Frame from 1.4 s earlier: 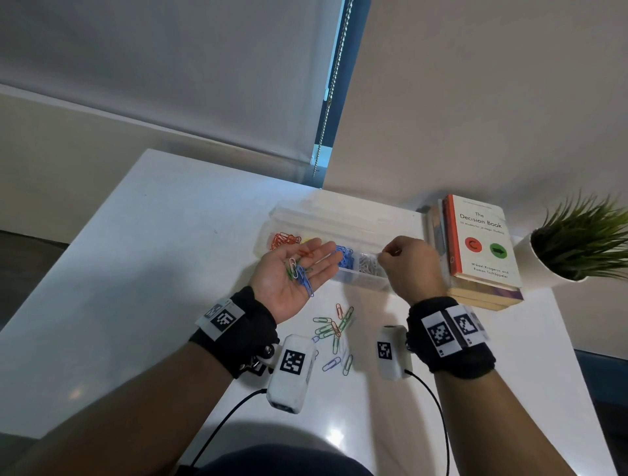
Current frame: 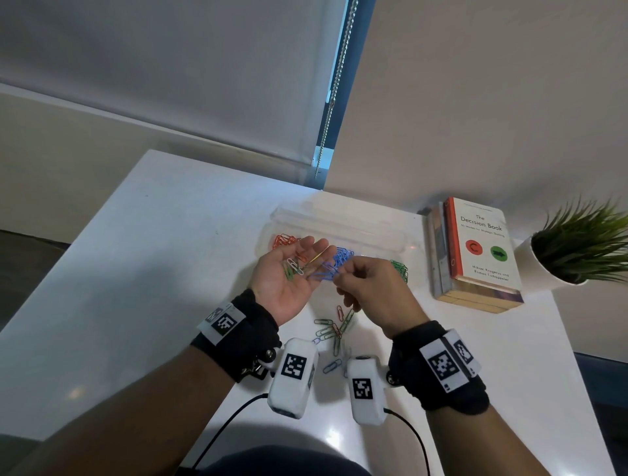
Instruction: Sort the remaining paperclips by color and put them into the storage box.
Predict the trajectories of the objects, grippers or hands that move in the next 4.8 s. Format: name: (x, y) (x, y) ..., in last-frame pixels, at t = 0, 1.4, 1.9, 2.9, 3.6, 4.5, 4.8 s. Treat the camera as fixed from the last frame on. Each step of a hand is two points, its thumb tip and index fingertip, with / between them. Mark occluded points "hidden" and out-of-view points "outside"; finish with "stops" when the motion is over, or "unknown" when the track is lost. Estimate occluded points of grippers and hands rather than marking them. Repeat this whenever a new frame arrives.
small bunch of mixed-color paperclips: (293, 267) (290, 283) (269, 286) (301, 283) (314, 290) hidden hidden
left hand: (305, 245)/(316, 240) (287, 245)/(326, 265) (265, 250)/(303, 266) (296, 239)/(344, 263) (329, 267)/(347, 275) (305, 234)/(343, 256) (325, 234)/(363, 256)
right hand: (337, 278)/(342, 286) (311, 278)/(312, 278) (291, 241)/(288, 240) (305, 281)/(307, 282) (354, 264)/(355, 267) (319, 279)/(308, 276) (335, 279)/(334, 277)

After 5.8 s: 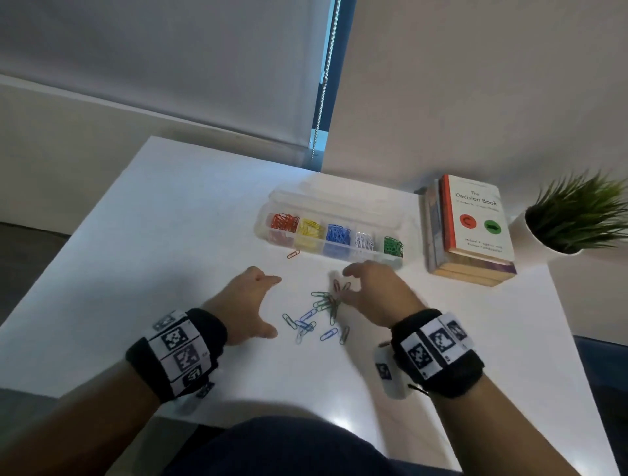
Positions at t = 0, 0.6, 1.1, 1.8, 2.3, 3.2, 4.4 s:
bunch of mixed-color paperclips: (318, 315) (311, 314) (317, 316) (317, 311) (317, 306) (269, 288) (280, 287)
left hand: (279, 331)/(280, 277) (305, 324)/(316, 271) (307, 316)/(314, 275) (297, 290)/(305, 279) (308, 250)/(326, 275) (285, 257)/(300, 275) (297, 270)/(301, 279)
right hand: (339, 294)/(342, 272) (328, 320)/(323, 314) (309, 334)/(327, 285) (319, 303)/(310, 304) (320, 282)/(315, 280) (314, 318)/(304, 319) (339, 301)/(333, 292)

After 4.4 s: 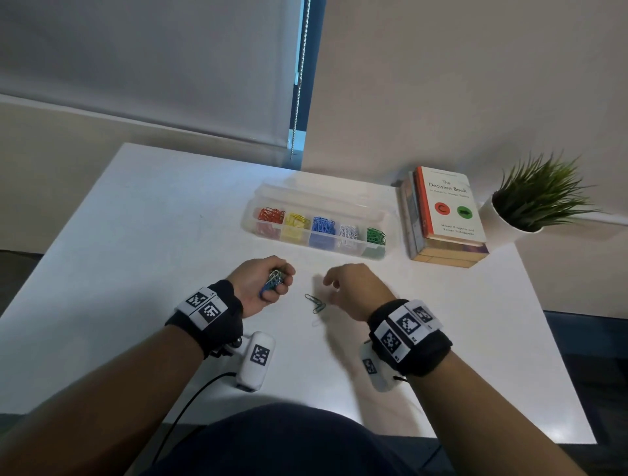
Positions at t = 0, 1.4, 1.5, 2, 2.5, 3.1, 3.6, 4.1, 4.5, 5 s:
bunch of mixed-color paperclips: (273, 281) (282, 283) (284, 284) hidden hidden hidden hidden hidden (301, 249) (302, 250)
green paperclip: (315, 302) (309, 296) (311, 293) (310, 291) hidden hidden (382, 228) hidden hidden hidden
white paperclip: hidden hidden hidden hidden (319, 321) (324, 315) (329, 310) (334, 241) hidden hidden
left hand: (286, 266)/(290, 274) (294, 265)/(295, 278) (294, 263)/(297, 278) (298, 267)/(296, 281) (322, 305)/(309, 308) (306, 311)/(310, 318) (318, 318)/(310, 317) (331, 245)/(326, 247) (301, 221)/(323, 234) (302, 217)/(318, 239)
right hand: (328, 292)/(322, 284) (326, 301)/(319, 297) (327, 302)/(322, 295) (323, 291)/(315, 291) (330, 297)/(328, 296) (361, 231)/(355, 230) (389, 227)/(384, 228) (329, 258)/(326, 243) (355, 216)/(349, 217) (315, 228)/(316, 231)

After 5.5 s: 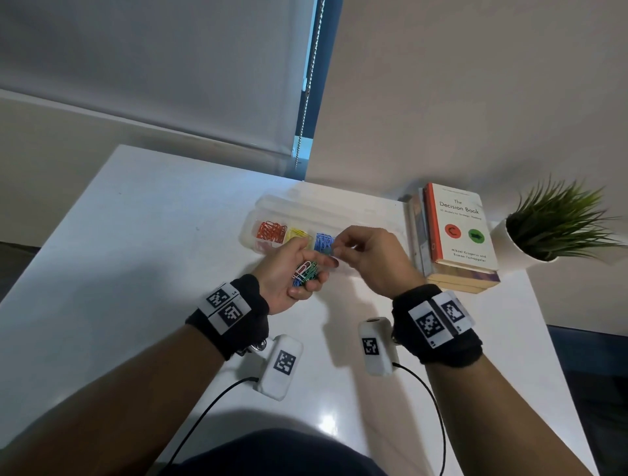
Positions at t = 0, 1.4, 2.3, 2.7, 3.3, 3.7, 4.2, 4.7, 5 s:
bunch of mixed-color paperclips: (305, 273) (317, 268) (316, 269) (314, 266) (314, 264) (310, 264) (312, 266) (301, 260) (301, 259)
green paperclip: hidden hidden hidden hidden hidden hidden (343, 243) (383, 237) hidden
green paperclip: hidden hidden hidden hidden hidden hidden (327, 271) (315, 263) (316, 263)
left hand: (308, 241)/(331, 262) (318, 245)/(345, 251) (328, 246)/(340, 244) (324, 243)/(339, 241) (315, 242)/(340, 236) (315, 242)/(336, 234) (317, 242)/(339, 237) (305, 236)/(327, 232) (303, 234)/(328, 230)
right hand: (336, 250)/(334, 253) (381, 246)/(381, 249) (336, 266)/(323, 259) (322, 275)/(318, 257) (327, 266)/(320, 254) (322, 268)/(317, 263) (343, 254)/(345, 256) (389, 243)/(386, 245) (394, 246)/(392, 246)

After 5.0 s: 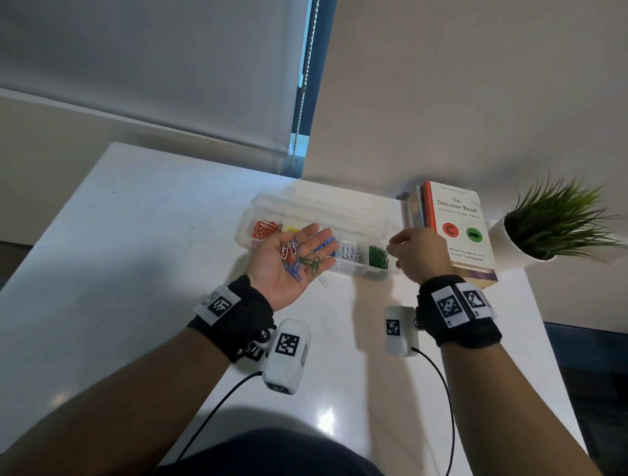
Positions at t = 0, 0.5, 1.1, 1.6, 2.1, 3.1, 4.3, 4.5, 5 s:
bunch of mixed-color paperclips: (295, 259) (299, 261) (290, 259) (278, 265) (276, 272) (295, 273) (286, 276) (283, 274) (293, 272)
green paperclip: (310, 263) (343, 251) (377, 239) hidden hidden hidden hidden hidden hidden
left hand: (298, 234)/(323, 229) (303, 237)/(326, 232) (298, 237)/(322, 235) (287, 241)/(310, 238) (285, 248)/(311, 247) (309, 248)/(331, 245) (296, 249)/(321, 250) (289, 247)/(316, 248) (295, 240)/(322, 249)
right hand: (390, 245)/(388, 245) (315, 267)/(311, 259) (383, 237)/(375, 238) (323, 284)/(323, 286) (327, 277)/(322, 280) (308, 257)/(308, 260) (331, 238)/(330, 241) (329, 235)/(326, 237) (305, 256)/(301, 251)

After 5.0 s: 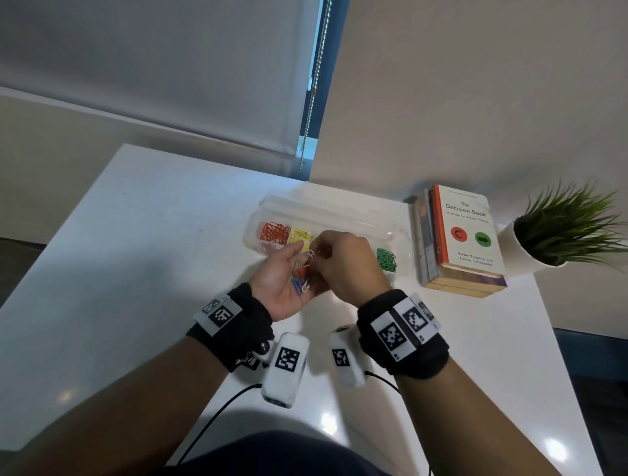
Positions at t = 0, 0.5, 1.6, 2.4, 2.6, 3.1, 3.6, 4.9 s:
bunch of mixed-color paperclips: (301, 275) (302, 279) (302, 276) (290, 277) (273, 279) (264, 280) (307, 286) hidden
red paperclips: hidden hidden hidden (327, 257) (305, 232) hidden hidden hidden
left hand: (304, 243)/(331, 253) (300, 240)/(333, 251) (292, 228)/(340, 245) (297, 232)/(330, 252) (276, 235)/(311, 251) (257, 229)/(301, 251) (299, 226)/(345, 259) (300, 214)/(336, 233)
right hand: (314, 259)/(310, 254) (315, 287)/(308, 285) (313, 279)/(305, 262) (331, 247)/(330, 249) (311, 229)/(313, 232) (279, 225)/(274, 224) (322, 264)/(319, 265) (315, 259)/(306, 257)

